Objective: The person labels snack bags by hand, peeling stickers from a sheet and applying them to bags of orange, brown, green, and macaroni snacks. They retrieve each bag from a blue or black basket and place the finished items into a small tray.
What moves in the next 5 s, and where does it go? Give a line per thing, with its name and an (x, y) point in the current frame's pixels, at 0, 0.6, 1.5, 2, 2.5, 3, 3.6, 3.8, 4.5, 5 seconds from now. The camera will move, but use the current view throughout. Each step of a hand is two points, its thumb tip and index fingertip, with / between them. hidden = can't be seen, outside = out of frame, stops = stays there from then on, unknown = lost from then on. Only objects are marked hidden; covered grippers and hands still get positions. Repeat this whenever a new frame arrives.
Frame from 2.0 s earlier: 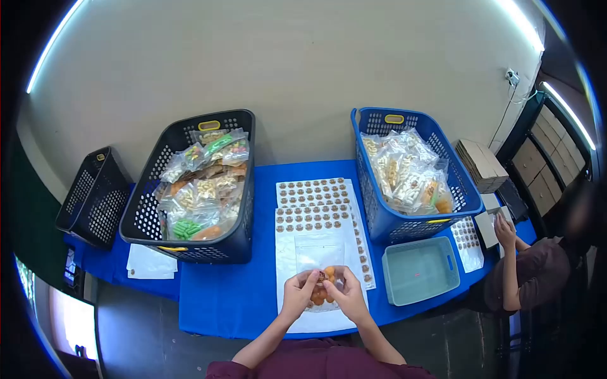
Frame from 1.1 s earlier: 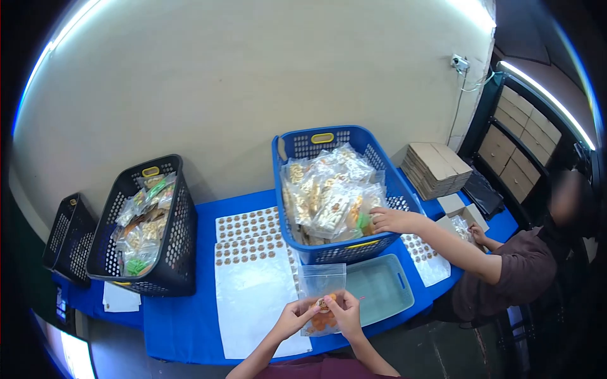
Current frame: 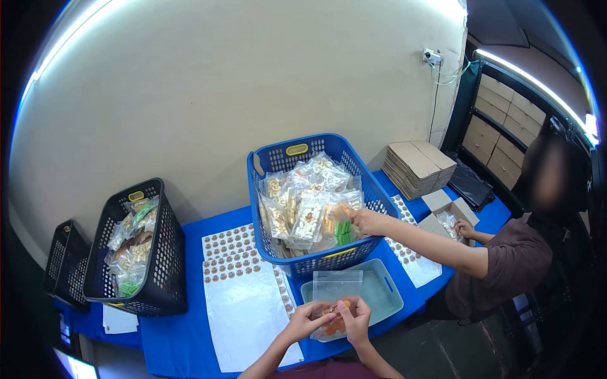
clear bag of orange ball snacks: (336, 306) (281, 311) (284, 323) (297, 329) (302, 327) (311, 335) (306, 320) (302, 315) stops
left hand: (333, 316)/(334, 307) (272, 307)/(277, 312) (277, 327)/(284, 324) (287, 323)/(294, 322) (287, 304)/(295, 312) (310, 321)/(311, 317) (300, 303)/(299, 306) (291, 296)/(289, 301) (293, 305)/(291, 307) (298, 304)/(294, 303)
right hand: (340, 304)/(342, 304) (274, 320)/(285, 310) (288, 323)/(290, 324) (302, 329)/(303, 331) (299, 342)/(310, 329) (316, 330)/(320, 329) (315, 330)/(319, 329) (313, 331)/(318, 330) (307, 325)/(312, 325) (309, 325)/(312, 323)

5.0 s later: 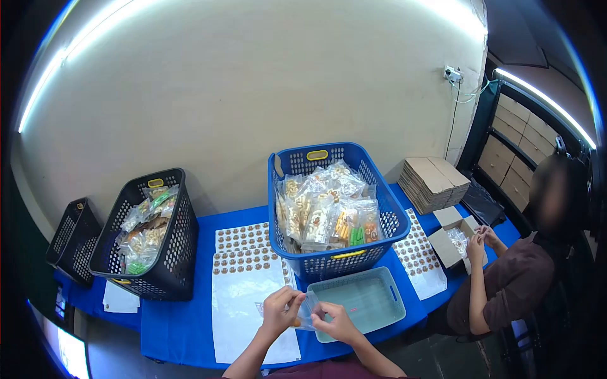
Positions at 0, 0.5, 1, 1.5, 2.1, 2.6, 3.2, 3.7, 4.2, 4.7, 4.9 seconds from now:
clear bag of orange ball snacks: (304, 312) (331, 297) (302, 313) (231, 289) (348, 297) (333, 279) (340, 299) (337, 311) (332, 309) (364, 295) (356, 262)
left hand: (305, 296)/(301, 295) (327, 304)/(324, 295) (302, 298)/(303, 296) (201, 263)/(212, 268) (322, 272)/(319, 260) (340, 293)/(342, 286) (332, 313)/(332, 328) (338, 322)/(333, 335) (334, 312)/(340, 317) (368, 313)/(366, 293) (360, 281)/(352, 257)
right hand: (313, 318)/(316, 317) (335, 302)/(339, 295) (305, 306)/(314, 307) (299, 329)/(301, 327) (335, 315)/(340, 301) (338, 322)/(362, 291) (351, 320)/(347, 328) (351, 321)/(344, 326) (349, 322)/(344, 327) (367, 321)/(364, 322) (379, 320)/(375, 318)

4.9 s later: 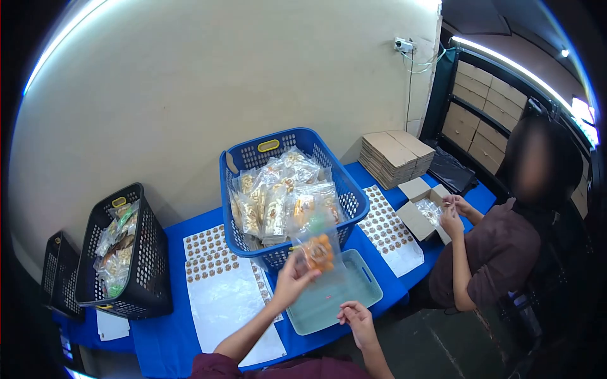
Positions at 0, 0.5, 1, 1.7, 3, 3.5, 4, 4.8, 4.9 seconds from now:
clear bag of orange ball snacks: (318, 250) (294, 209) (280, 228) stops
clear bag of brown square snacks: hidden hidden hidden hidden hidden (112, 244) (146, 303) (181, 333) (175, 332)
left hand: (317, 271)/(306, 248) (283, 212)/(259, 193) (183, 282)/(169, 269) (101, 313)/(98, 308) (140, 269)/(139, 263) (114, 243)/(106, 229) (133, 299)/(129, 279) (178, 352)/(183, 353) (171, 345)/(177, 342)
right hand: (346, 309)/(342, 308) (379, 319)/(376, 318) (345, 291)/(341, 295) (210, 277)/(218, 261) (218, 322)/(219, 318) (199, 327)/(199, 324) (176, 330)/(175, 329) (185, 337)/(186, 334) (181, 338)/(182, 335)

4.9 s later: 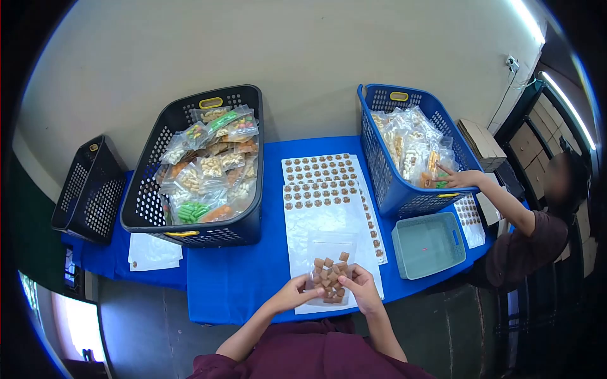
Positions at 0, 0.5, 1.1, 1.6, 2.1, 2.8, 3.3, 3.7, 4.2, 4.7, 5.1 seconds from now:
clear bag of brown square snacks: (331, 270) (326, 274) (314, 252) (298, 249) (282, 241) (285, 239) (287, 246) (287, 250) (311, 244) (322, 256) (322, 256)
round brown logo sticker: (345, 200) (345, 200) (345, 200) (345, 200) (345, 200) (347, 200) (345, 202) (347, 204) (339, 246) (326, 264) (325, 264)
left hand: (324, 289)/(324, 283) (325, 284)/(326, 278) (313, 256)/(314, 253) (295, 252)/(295, 250) (281, 245)/(282, 246) (283, 239)/(284, 242) (284, 246)/(285, 248) (284, 252)/(288, 255) (307, 250)/(313, 244) (317, 261)/(324, 254) (321, 267)/(324, 255)
right hand: (342, 278)/(340, 274) (331, 274)/(329, 267) (318, 247)/(315, 245) (327, 223)/(324, 225) (343, 207)/(346, 197) (343, 207)/(349, 197) (344, 206)/(346, 202) (349, 202)/(348, 203) (347, 245)/(345, 238) (335, 264)/(347, 244) (334, 264)/(348, 245)

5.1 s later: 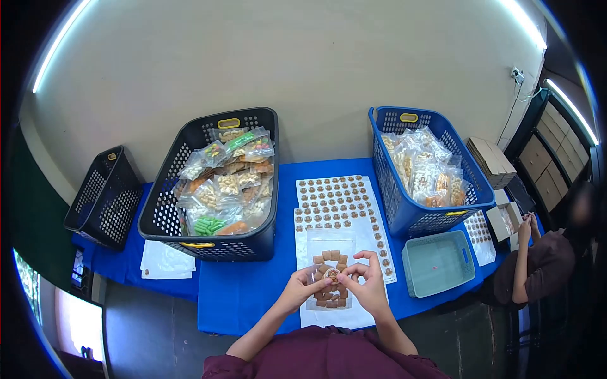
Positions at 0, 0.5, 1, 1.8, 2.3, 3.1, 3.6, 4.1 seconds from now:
clear bag of brown square snacks: (330, 270) (329, 271) (329, 272) (364, 272) (425, 268) (461, 262) (463, 261) (453, 261)
round brown logo sticker: (333, 277) (330, 278) (330, 277) (367, 275) (430, 273) (466, 266) (468, 266) (459, 265)
left hand: (329, 280)/(332, 269) (326, 280)/(329, 271) (330, 280)/(331, 270) (359, 270)/(362, 265) (422, 276)/(420, 269) (461, 264)/(458, 261) (462, 266)/(458, 259) (454, 268)/(451, 261)
right hand: (341, 277)/(355, 260) (340, 274)/(355, 254) (337, 277)/(336, 267) (371, 280)/(367, 276) (434, 271)/(426, 271) (464, 269)/(460, 264) (467, 267)/(462, 264) (458, 264)/(453, 264)

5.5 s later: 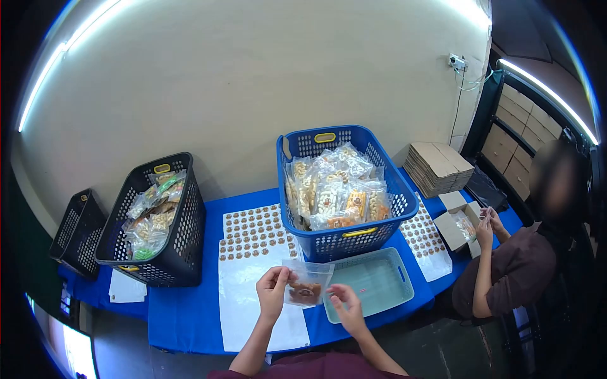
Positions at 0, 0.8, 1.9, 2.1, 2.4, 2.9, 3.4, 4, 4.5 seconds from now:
clear bag of brown square snacks: (306, 283) (260, 291) (290, 300) (277, 296) (274, 285) (331, 296) (352, 288) (266, 217) (324, 178)
round brown logo sticker: (305, 293) hidden hidden hidden hidden (332, 297) (355, 296) (271, 224) (328, 180)
left hand: (287, 271)/(293, 273) (242, 273)/(245, 279) (285, 291)/(285, 294) (261, 279)/(263, 287) (252, 271)/(261, 281) (307, 257)/(328, 259) (345, 285)/(350, 277) (277, 239)/(285, 231) (325, 188)/(325, 187)
right hand: (331, 297)/(332, 289) (273, 305)/(282, 306) (293, 304)/(300, 305) (289, 311)/(295, 310) (319, 304)/(312, 300) (353, 314)/(345, 309) (370, 316)/(366, 314) (366, 312)/(362, 309) (373, 319)/(369, 315)

